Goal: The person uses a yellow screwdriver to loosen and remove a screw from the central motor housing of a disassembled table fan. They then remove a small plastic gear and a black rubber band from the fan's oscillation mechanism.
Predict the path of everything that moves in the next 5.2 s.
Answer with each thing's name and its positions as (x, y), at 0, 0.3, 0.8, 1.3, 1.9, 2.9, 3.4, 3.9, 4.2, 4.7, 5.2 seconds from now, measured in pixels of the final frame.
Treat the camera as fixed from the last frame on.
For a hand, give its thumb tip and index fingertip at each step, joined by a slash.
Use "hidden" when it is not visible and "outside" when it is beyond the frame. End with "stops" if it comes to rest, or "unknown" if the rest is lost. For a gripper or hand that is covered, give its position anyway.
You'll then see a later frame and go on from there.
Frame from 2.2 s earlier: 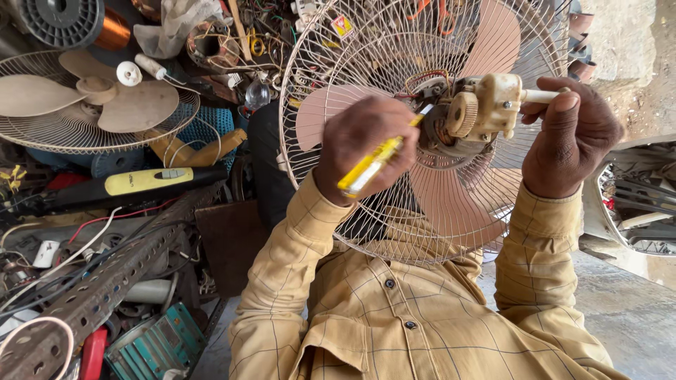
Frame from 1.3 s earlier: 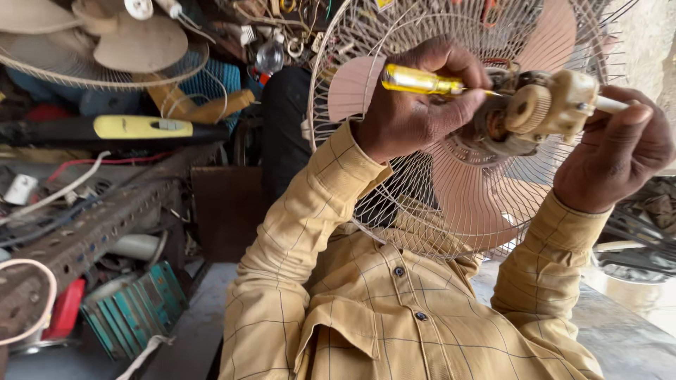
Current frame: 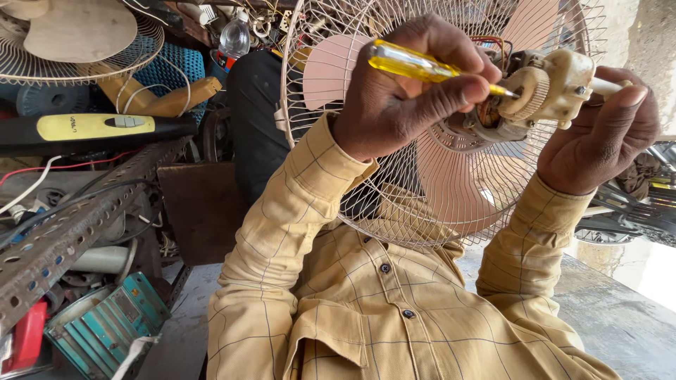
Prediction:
yellow screwdriver: (435, 71) (433, 64) (433, 56) (418, 47) (447, 53) (458, 73) (478, 72) (458, 79) (484, 81) (461, 80) (465, 83)
table fan with pink blades: (459, 111) (459, 111) (458, 111) (452, 111) (458, 119) (460, 121) (458, 122) (456, 125) (457, 124) (460, 123) (465, 125)
small cream plastic gear: (525, 93) (528, 91) (530, 91) (518, 87) (550, 87) (553, 88) (547, 90) (531, 95) (533, 88) (532, 94) (531, 95)
left hand: (473, 91)/(465, 74) (476, 85)/(466, 74) (449, 63)/(458, 54) (426, 65)/(403, 20) (459, 76)/(443, 44) (453, 86)/(452, 56) (455, 81)/(471, 40) (453, 84)/(471, 42) (466, 82)/(440, 53) (465, 98)/(436, 77) (480, 86)/(490, 53)
right hand: (640, 99)/(602, 90) (641, 100)/(603, 90) (638, 106)/(634, 77) (490, 139)/(551, 48) (499, 126)/(558, 55) (506, 124)/(559, 57) (500, 125)/(552, 58) (487, 118)/(539, 60) (487, 114)/(537, 54) (489, 120)/(540, 60) (492, 121)/(537, 64)

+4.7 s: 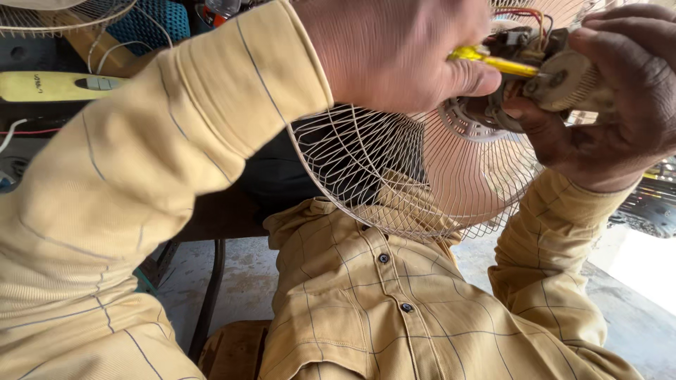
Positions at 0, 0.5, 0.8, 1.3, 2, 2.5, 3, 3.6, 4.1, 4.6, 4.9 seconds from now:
yellow screwdriver: (486, 59) (494, 64) (531, 62) (478, 53) (490, 56) (505, 59) (525, 63) (520, 53) (488, 52) (492, 60) (493, 50)
left hand: (488, 81)/(457, 54) (511, 68)/(527, 29) (502, 68)/(495, 37) (465, 83)/(479, 42) (475, 86)/(493, 40) (479, 80)/(488, 25) (495, 58)/(497, 40) (490, 72)/(517, 25) (473, 74)/(493, 39) (473, 76)/(470, 32) (468, 69)/(468, 9)
right hand: (509, 106)/(580, 41) (513, 108)/(578, 45) (511, 109)/(578, 53) (516, 103)/(579, 48) (513, 99)/(566, 51) (515, 94)/(564, 55) (510, 94)/(563, 56) (512, 100)/(581, 47) stops

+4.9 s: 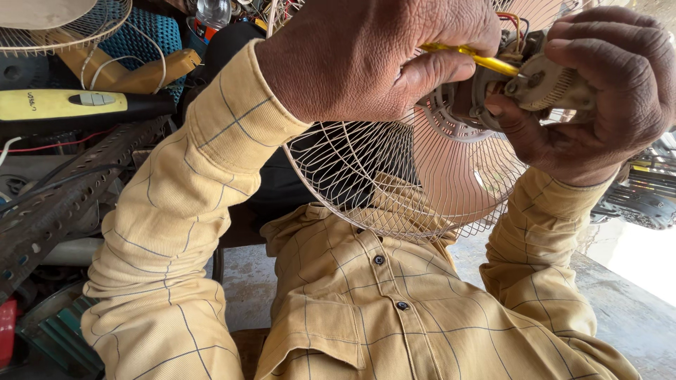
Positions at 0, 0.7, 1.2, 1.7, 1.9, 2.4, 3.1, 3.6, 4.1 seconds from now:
yellow screwdriver: (473, 56) (482, 57) (484, 64) (484, 59) (482, 61) (493, 68) (487, 64) (485, 46) (481, 64)
table fan with pink blades: (461, 108) (460, 107) (458, 108) (457, 107) (457, 107) (458, 107) (458, 107) (451, 91) (469, 69)
small cream plastic gear: (542, 82) (541, 82) (539, 83) (537, 82) (537, 81) (540, 82) (539, 82) (523, 65) (534, 78)
left hand: (451, 74)/(447, 19) (456, 71)/(472, 41) (453, 72)/(469, 40) (450, 76)/(466, 37) (455, 73)/(466, 45) (465, 76)/(476, 54) (462, 71)/(471, 54) (463, 61)/(475, 32) (471, 64)/(444, 52)
right hand: (495, 100)/(556, 50) (491, 100)/(554, 51) (489, 100)/(553, 51) (491, 99)/(553, 50) (493, 100)/(552, 48) (489, 101)/(555, 48) (488, 101)/(556, 50) (488, 84)/(541, 33) (474, 86)/(543, 38)

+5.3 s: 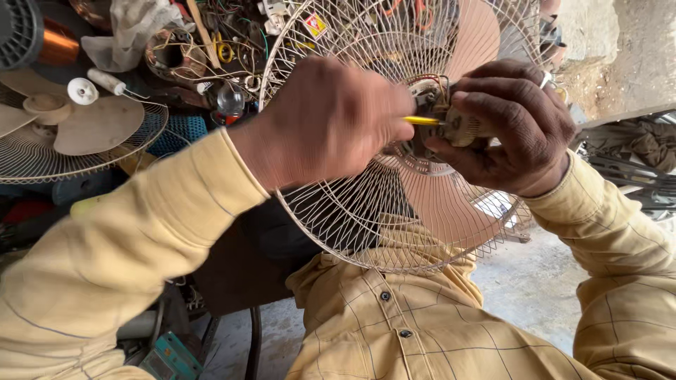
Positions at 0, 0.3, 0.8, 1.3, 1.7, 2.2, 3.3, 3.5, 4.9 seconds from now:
yellow screwdriver: (416, 120) (420, 117) (414, 119) (409, 124) (410, 125) (389, 115) (426, 114) (422, 111) (385, 22)
table fan with pink blades: (412, 129) (411, 127) (408, 128) (405, 133) (408, 132) (406, 131) (425, 130) (428, 134) (438, 127)
small cream plastic gear: (462, 125) (460, 125) (461, 125) (460, 128) (462, 130) (461, 127) (459, 128) (454, 127) (445, 129)
left hand: (414, 121)/(380, 124) (403, 112)/(383, 109) (413, 132)/(392, 113) (405, 135)/(393, 117) (408, 137)/(382, 121) (405, 140)/(383, 116) (444, 126)/(440, 119) (435, 138)/(431, 129) (456, 73)/outside
right hand: (419, 134)/(459, 96) (420, 134)/(458, 93) (419, 136)/(459, 98) (418, 139)/(459, 99) (421, 135)/(463, 97) (422, 134)/(461, 97) (433, 170)/(534, 81) (435, 168)/(530, 84) (425, 162)/(517, 84)

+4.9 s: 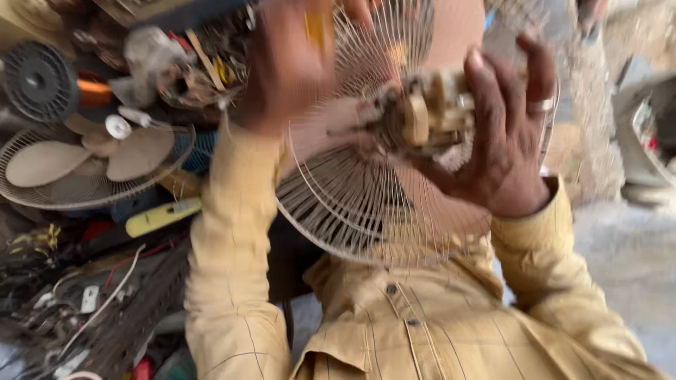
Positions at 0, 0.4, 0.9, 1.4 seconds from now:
yellow screwdriver: (317, 26) (348, 134) (280, 126) (355, 208)
table fan with pink blades: (401, 118) (416, 138) (401, 134) (412, 132)
small cream plastic gear: (415, 118) (387, 131) (331, 150) (396, 171)
left hand: (401, 63)/outside (401, 160)/(391, 107) (313, 186)/(342, 119) (413, 195)/(384, 161)
right hand: (405, 154)/(476, 61) (412, 153)/(479, 64) (420, 168)/(489, 73) (418, 231)/(412, 162)

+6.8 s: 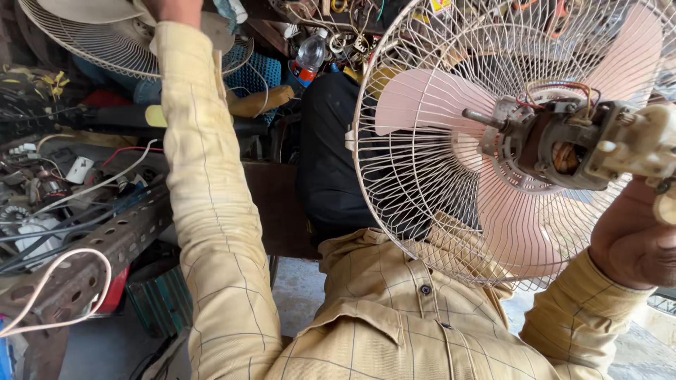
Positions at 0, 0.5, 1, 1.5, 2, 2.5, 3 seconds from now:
table fan with pink blades: (523, 142) (524, 142) (523, 143) (526, 146) (534, 151) (542, 163) (561, 164)
small cream plastic gear: (666, 207) outside outside outside (670, 213) (668, 217) (655, 220)
teal cloth rag: hidden hidden hidden (72, 52) (118, 17) (171, 306) (599, 155)
right hand: (669, 243)/(662, 182) (668, 233)/(661, 206) (670, 238)/(666, 210) (657, 244)/outside (638, 242)/(668, 183) (635, 243)/(664, 181) (626, 251)/(654, 187)

